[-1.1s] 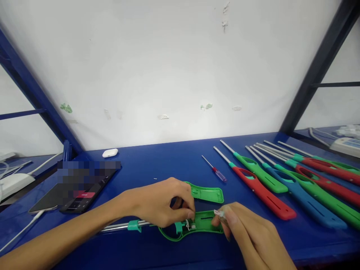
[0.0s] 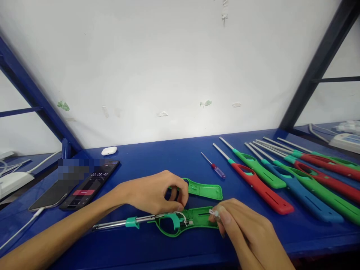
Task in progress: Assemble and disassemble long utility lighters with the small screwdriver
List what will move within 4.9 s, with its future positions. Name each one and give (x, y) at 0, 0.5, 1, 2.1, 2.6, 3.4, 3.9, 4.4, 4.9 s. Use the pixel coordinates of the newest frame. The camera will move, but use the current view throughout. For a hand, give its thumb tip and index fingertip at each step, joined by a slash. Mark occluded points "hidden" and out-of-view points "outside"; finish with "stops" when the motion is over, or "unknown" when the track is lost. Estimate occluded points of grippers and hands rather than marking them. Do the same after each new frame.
clear lighter fuel tank: (217, 214) (216, 215) (219, 215) (204, 205) (204, 206) (204, 205) (196, 206) (192, 206) (191, 206)
left hand: (183, 211)/(182, 212) (182, 194)/(179, 198) (181, 204)/(185, 202) (182, 204)/(187, 208) (183, 205)/(189, 211) (184, 204)/(189, 210) (184, 205)/(187, 212) stops
right hand: (221, 210)/(220, 238) (221, 210)/(219, 236) (211, 216)/(207, 213) (193, 195)/(210, 217) (192, 197)/(205, 220) (193, 196)/(206, 220) (193, 199)/(196, 214) (194, 203)/(190, 210) (193, 204)/(191, 210)

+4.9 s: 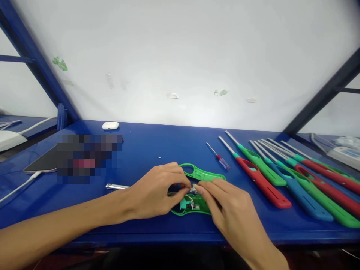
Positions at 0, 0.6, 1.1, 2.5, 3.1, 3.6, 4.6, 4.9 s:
clear lighter fuel tank: (196, 189) (197, 189) (197, 190) (197, 192) (209, 195) (208, 199) stops
left hand: (189, 188)/(190, 196) (188, 189)/(191, 193) (190, 190)/(189, 196) (189, 192)/(190, 198) (195, 217)/(191, 192) (192, 210)/(191, 195) stops
right hand: (200, 187)/(195, 192) (204, 185)/(197, 194) (202, 189)/(196, 195) (200, 190)/(197, 198) (203, 188)/(201, 189) (202, 189)/(208, 202) (217, 183)/(208, 186) (218, 191)/(214, 190)

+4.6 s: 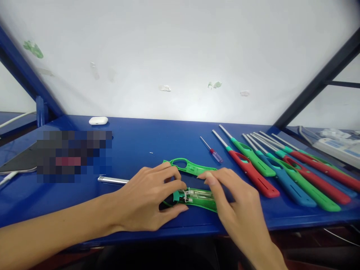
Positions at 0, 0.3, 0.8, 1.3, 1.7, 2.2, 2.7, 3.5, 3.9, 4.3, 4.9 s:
left hand: (185, 202)/(186, 191) (185, 204)/(186, 193) (184, 203)/(187, 194) (183, 203)/(186, 196) (184, 202)/(190, 193) (185, 202)/(185, 199) (185, 204)/(185, 201) (185, 207)/(190, 189) (188, 203)/(189, 186) (153, 151)/(154, 151) (151, 149)/(152, 153)
right hand: (208, 176)/(200, 180) (210, 184)/(206, 184) (207, 186)/(204, 187) (207, 186)/(203, 187) (208, 184)/(204, 187) (210, 184)/(205, 184) (209, 184)/(203, 184) (208, 184)/(206, 185) (222, 176)/(213, 173) (218, 179)/(209, 174) (212, 181)/(200, 174)

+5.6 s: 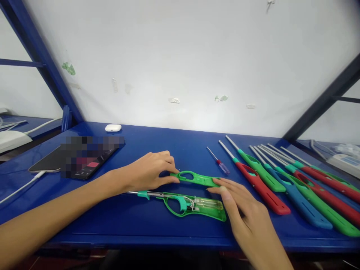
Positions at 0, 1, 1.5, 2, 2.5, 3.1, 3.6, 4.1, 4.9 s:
green lighter cover shell: (197, 178) (195, 203) (190, 205) stops
left hand: (178, 181)/(178, 178) (157, 194)/(170, 189) (159, 195)/(167, 193) (160, 197)/(169, 191) (161, 196)/(169, 191) (160, 196)/(169, 196) (159, 197)/(172, 192) (162, 200)/(172, 193) (164, 203)/(173, 197)
right hand: (221, 192)/(208, 190) (211, 213)/(213, 197) (205, 215)/(206, 199) (206, 212)/(206, 196) (205, 212)/(206, 198) (208, 209)/(205, 197) (206, 209)/(203, 198) (206, 208)/(201, 198) (207, 215)/(201, 207)

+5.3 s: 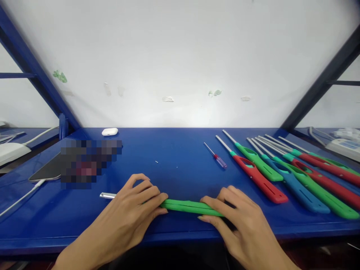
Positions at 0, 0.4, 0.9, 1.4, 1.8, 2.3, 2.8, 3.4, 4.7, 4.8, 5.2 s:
green utility lighter body with metal wand: (180, 208) (179, 209) (180, 213) (180, 205) (181, 208) (178, 212) (180, 206) (177, 202) (174, 202) stops
green lighter cover shell: (188, 203) (188, 204) (192, 211) (189, 213) (188, 220) (186, 223) (186, 217) (186, 211) (185, 199) stops
left hand: (163, 204)/(169, 207) (162, 203)/(173, 199) (152, 203)/(168, 201) (164, 209)/(173, 196) (161, 207)/(170, 204) (158, 208)/(168, 213) (159, 208)/(170, 203) (163, 210)/(174, 195) (156, 200)/(164, 204) (155, 199)/(165, 200) (158, 197)/(165, 200)
right hand: (205, 212)/(198, 204) (203, 212)/(196, 202) (201, 218)/(198, 206) (205, 213)/(204, 209) (195, 221)/(189, 205) (196, 217)/(188, 209) (196, 216)/(188, 204) (196, 214)/(194, 202) (211, 210)/(202, 190) (212, 209)/(201, 193) (210, 209)/(206, 188)

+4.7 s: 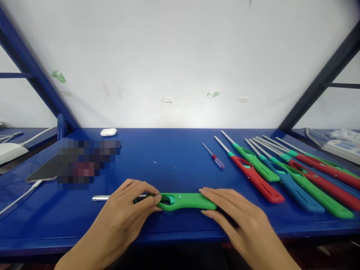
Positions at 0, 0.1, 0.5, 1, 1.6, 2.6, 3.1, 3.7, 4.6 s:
green utility lighter body with metal wand: (173, 202) (172, 202) (173, 201) (173, 197) (173, 197) (171, 200) (171, 195) (170, 185) (170, 185)
green lighter cover shell: (183, 200) (182, 200) (182, 199) (181, 207) (181, 207) (179, 209) (179, 205) (176, 192) (176, 192)
small purple-handled screwdriver: (215, 158) (215, 158) (215, 158) (215, 158) (215, 158) (215, 158) (215, 158) (215, 158) (206, 139)
left hand: (154, 201)/(162, 204) (153, 200)/(163, 200) (156, 198)/(163, 200) (156, 194)/(165, 187) (163, 204)/(168, 188) (167, 200)/(164, 198) (158, 197)/(158, 195) (162, 156)/(164, 153) (166, 158)/(166, 156)
right hand: (209, 210)/(200, 191) (210, 210)/(200, 193) (208, 209)/(204, 189) (212, 204)/(200, 192) (205, 208)/(196, 190) (199, 204)/(192, 195) (194, 209)/(195, 194) (227, 144)/(222, 149) (212, 140)/(212, 144)

